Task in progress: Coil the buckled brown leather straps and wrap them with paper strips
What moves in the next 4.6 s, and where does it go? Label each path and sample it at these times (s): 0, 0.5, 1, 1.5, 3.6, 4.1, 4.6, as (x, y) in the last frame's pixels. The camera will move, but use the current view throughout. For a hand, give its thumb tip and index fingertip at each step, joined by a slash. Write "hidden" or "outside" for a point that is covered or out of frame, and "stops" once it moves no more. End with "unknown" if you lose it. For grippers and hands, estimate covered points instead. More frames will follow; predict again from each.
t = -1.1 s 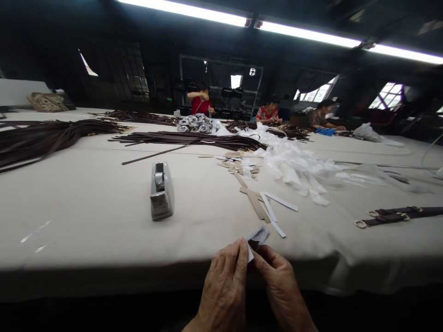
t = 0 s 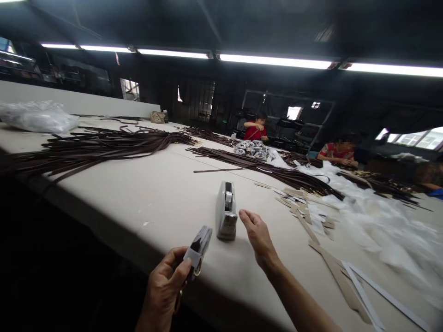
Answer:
coiled brown leather strap with paper wrap: (197, 252) (192, 251) (210, 257) (253, 273) hidden hidden hidden
long leather strap in translucent sleeve: hidden hidden (352, 213) (352, 213) (352, 213) (339, 216) (326, 247)
left hand: (193, 255)/(191, 250) (188, 252)/(189, 250) (204, 258)/(206, 254) (251, 285)/(249, 278) unknown
right hand: (239, 211)/(239, 212) (236, 218)/(236, 222) (237, 243)/(240, 253) (251, 287)/(260, 294) (342, 215)/(335, 209) (338, 208)/(334, 211) (312, 234)/(316, 238)

